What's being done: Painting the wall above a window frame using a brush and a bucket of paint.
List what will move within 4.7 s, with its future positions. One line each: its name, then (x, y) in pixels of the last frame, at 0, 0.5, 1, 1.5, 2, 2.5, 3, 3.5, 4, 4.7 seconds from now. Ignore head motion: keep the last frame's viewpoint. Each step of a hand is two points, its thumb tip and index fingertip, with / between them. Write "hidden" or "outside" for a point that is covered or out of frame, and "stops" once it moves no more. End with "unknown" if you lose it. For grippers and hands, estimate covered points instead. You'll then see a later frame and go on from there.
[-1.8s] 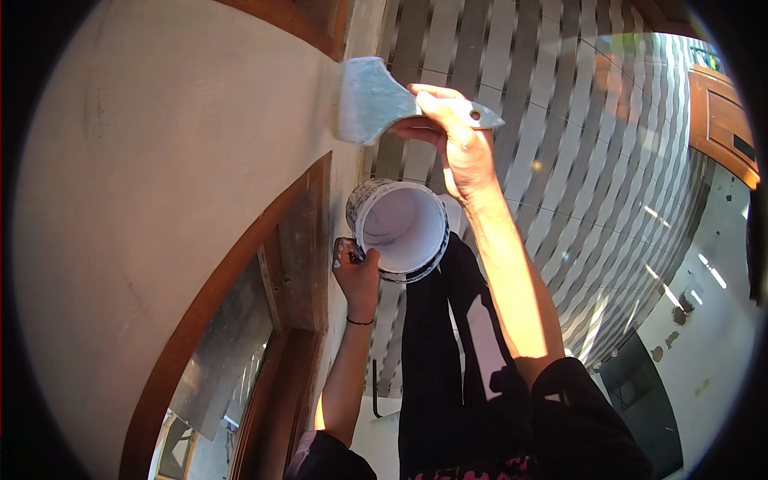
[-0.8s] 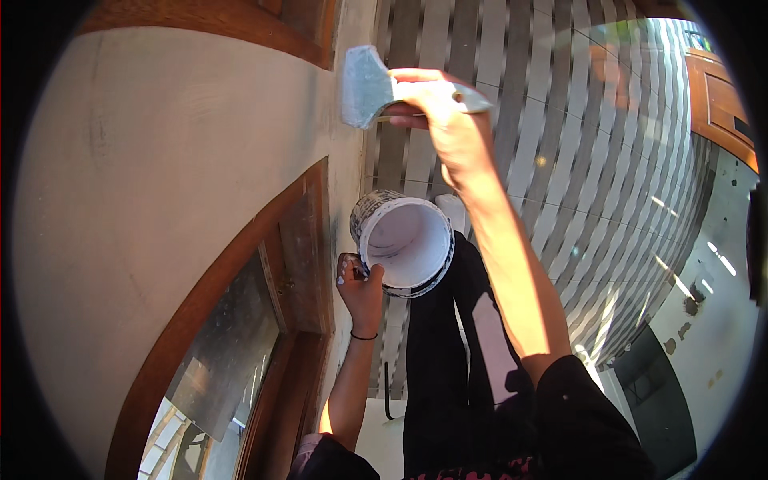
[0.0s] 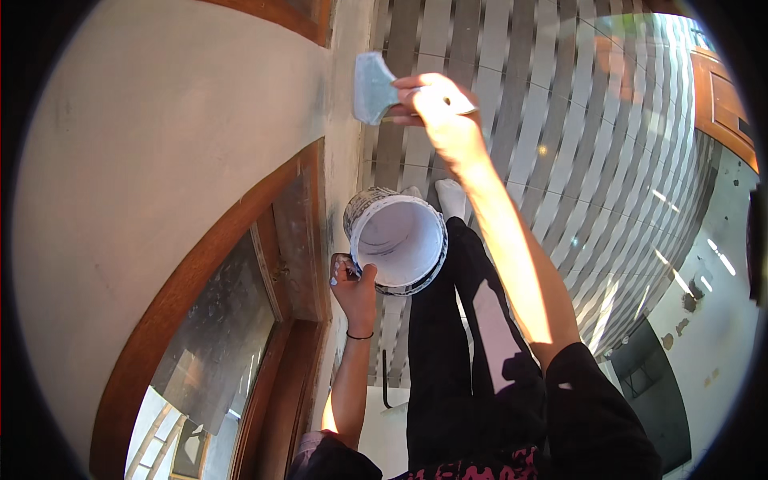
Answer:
light blue paint brush: (394, 92) (352, 110) (348, 103) (383, 99) (378, 109) (352, 118) (369, 126) (378, 126) (379, 120) (361, 154)
paint-splattered bucket: (396, 240) (399, 245) (398, 253) (400, 256) (399, 260) (398, 259) (400, 258) (401, 264) (400, 262) (394, 265)
left hand: (371, 266)/(352, 272) (375, 271)/(356, 278) (378, 279)/(361, 286) (377, 283)/(358, 290) (377, 286)/(359, 292) (378, 285)/(361, 292) (380, 287)/(361, 293) (379, 290)/(363, 296) (378, 288)/(366, 289) (381, 290)/(364, 296)
right hand: (406, 92)/(397, 81) (380, 111)/(368, 98) (354, 106)/(346, 97) (424, 109)/(412, 93) (387, 108)/(382, 103) (372, 122)/(361, 114) (392, 120)/(388, 111) (398, 130)/(393, 130) (405, 128)/(401, 127) (387, 151)/(385, 150)

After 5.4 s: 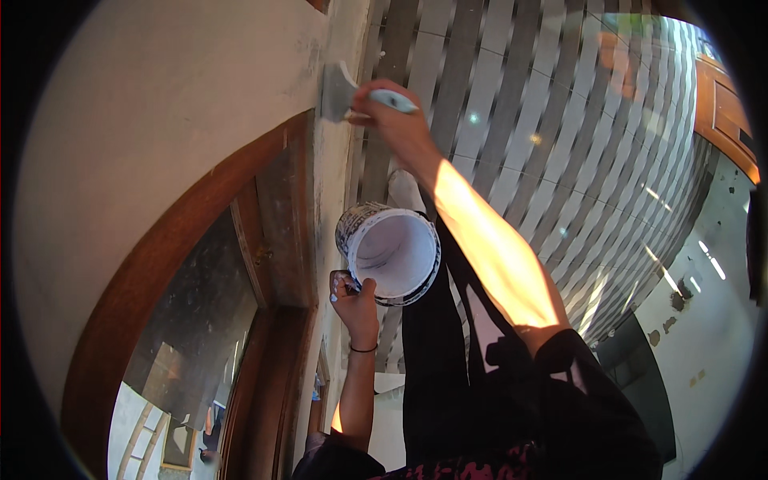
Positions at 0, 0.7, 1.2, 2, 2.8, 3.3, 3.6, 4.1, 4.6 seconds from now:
light blue paint brush: (355, 95) (347, 68) (355, 66) (341, 76) hidden outside outside hidden hidden
paint-splattered bucket: (389, 253) (397, 254) (395, 258) (397, 275) (455, 433) (484, 461) (508, 457) outside (658, 472)
left hand: (370, 281)/(352, 288) (375, 281)/(357, 288) (372, 286)/(354, 294) (375, 304)/(360, 310) (431, 441)/(413, 446) (459, 467)/(450, 468) (476, 468)/(464, 470) outside outside
right hand: (360, 100)/(356, 95) (360, 67)/(357, 59) (386, 70)/(384, 61) (366, 76)/(353, 72) unknown

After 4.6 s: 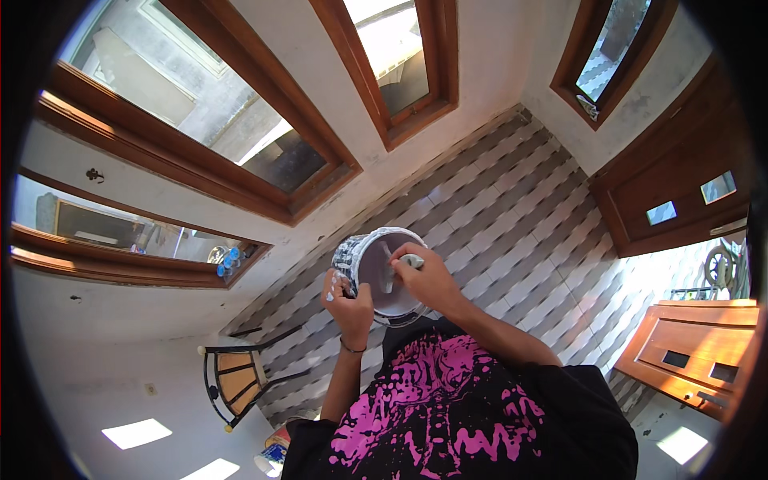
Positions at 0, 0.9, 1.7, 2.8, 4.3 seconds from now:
light blue paint brush: (397, 265) (411, 241) (329, 221) (332, 250) (319, 248)
paint-splattered bucket: (380, 274) (379, 259) (328, 225) (348, 267) (308, 257)
left hand: (359, 284)/(345, 289) (343, 268)/(331, 279) (300, 234)/(287, 244) (313, 282)/(301, 294) (284, 264)/(274, 270)
right hand: (396, 262)/(393, 263) (426, 252)/(429, 243) (349, 229)/(346, 226) (371, 251)/(371, 246) (333, 252)/(336, 248)

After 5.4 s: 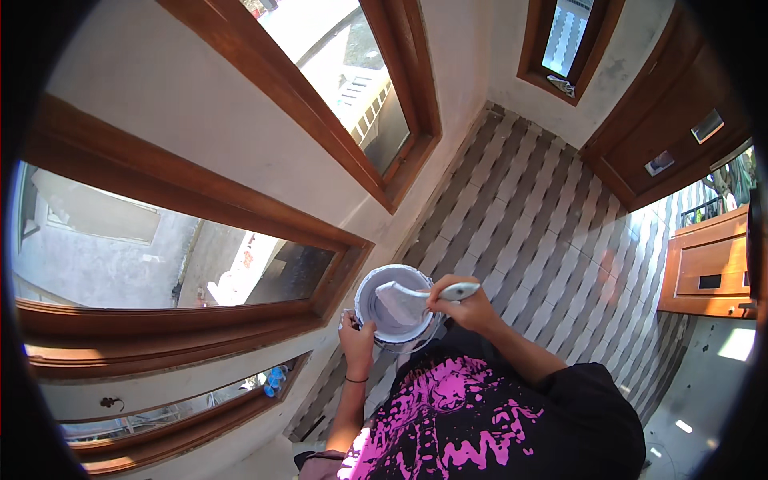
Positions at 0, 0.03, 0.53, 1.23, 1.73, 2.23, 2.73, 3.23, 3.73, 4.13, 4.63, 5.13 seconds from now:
light blue paint brush: (419, 299) (421, 297) (443, 271) (430, 257) (437, 264) (433, 259) (432, 256) (421, 249) (403, 235) (407, 249) (400, 240) (403, 247)
paint-splattered bucket: (395, 305) (396, 303) (409, 283) (398, 267) (414, 277) (417, 269) (418, 269) (413, 273) (406, 289) (399, 297) (401, 305) (395, 302)
left hand: (372, 323)/(362, 322) (373, 321)/(364, 320) (383, 295)/(376, 291) (377, 273)/(368, 268) (397, 287)/(389, 285) (405, 278)/(399, 272) (406, 276)/(401, 272) (402, 279)/(397, 275) (395, 296)/(389, 291) (391, 305)/(385, 300) (392, 312)/(384, 308) (387, 310)/(380, 305)
right hand: (433, 306)/(433, 302) (435, 304)/(435, 300) (455, 276)/(457, 273) (444, 260)/(447, 256) (452, 260)/(450, 258) (441, 259)/(440, 256) (441, 254)/(440, 252) (431, 249)/(430, 248) (403, 236)/(405, 234) (408, 253)/(409, 251) (400, 243)/(401, 240) (407, 252)/(408, 250)

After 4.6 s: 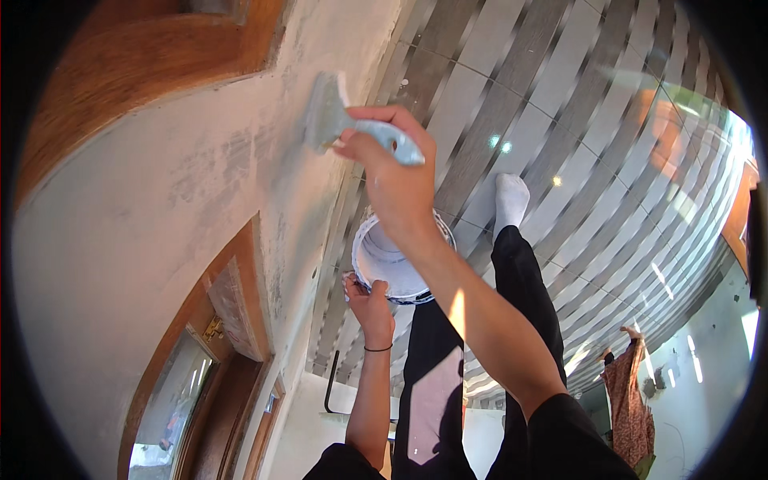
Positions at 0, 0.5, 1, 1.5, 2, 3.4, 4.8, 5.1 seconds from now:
light blue paint brush: (352, 124) (370, 166) (353, 88) (274, 277) (408, 51) (388, 40) (405, 38) (411, 26)
paint-splattered bucket: (400, 254) (384, 260) (394, 262) (409, 243) (407, 260) (395, 261) (406, 271) (408, 268)
left hand: (383, 281)/(364, 270) (370, 292)/(351, 280) (375, 296)/(354, 282) (381, 290)/(362, 281) (382, 299)/(357, 284) (372, 307)/(347, 291) (380, 318)/(350, 298) (382, 318)/(352, 297)
right hand: (353, 135)/(355, 121) (391, 188)/(392, 167) (361, 95)/(358, 78) (308, 317)/(291, 287) (417, 52)/(415, 44) (397, 43)/(392, 35) (439, 49)/(428, 35) (416, 30)/(412, 24)

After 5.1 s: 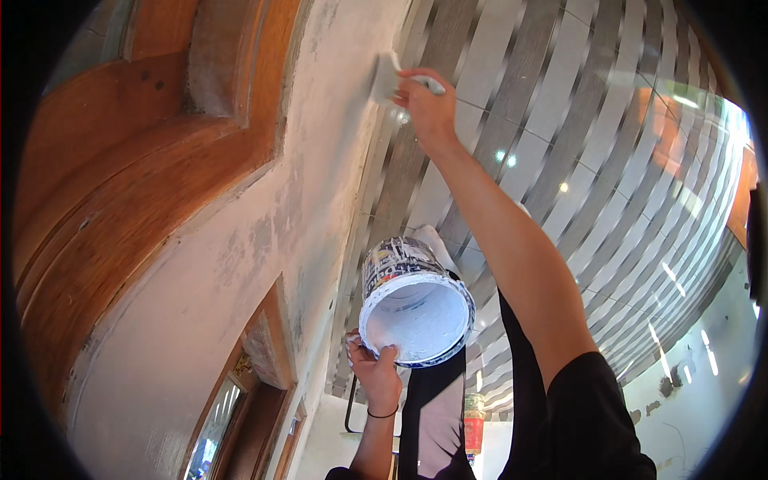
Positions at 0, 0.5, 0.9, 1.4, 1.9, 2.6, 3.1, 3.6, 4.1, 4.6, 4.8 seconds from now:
light blue paint brush: (400, 79) (372, 104) (407, 62) (388, 59) (548, 122) (578, 62) (395, 6) (434, 23) outside outside outside
paint-splattered bucket: (414, 305) (405, 306) (404, 302) (410, 312) (438, 317) (485, 257) (439, 238) (440, 243) (438, 247) (442, 237) (478, 189)
left hand: (393, 349)/(366, 333) (382, 349)/(359, 334) (381, 350)/(352, 330) (385, 357)/(357, 334) (403, 368)/(382, 349) (437, 322)/(413, 326) (417, 316)/(361, 287) (420, 327)/(357, 296) (421, 329)/(357, 286) (423, 319)/(358, 279) (459, 246)/(416, 215)
right hand: (405, 83)/(400, 76) (402, 115)/(391, 99) (417, 63)/(414, 57) (404, 68)/(399, 53) (610, 145)/(577, 115) (635, 91)/(594, 63) (433, 5)/(417, 1) (453, 20)/(446, 21) outside outside outside

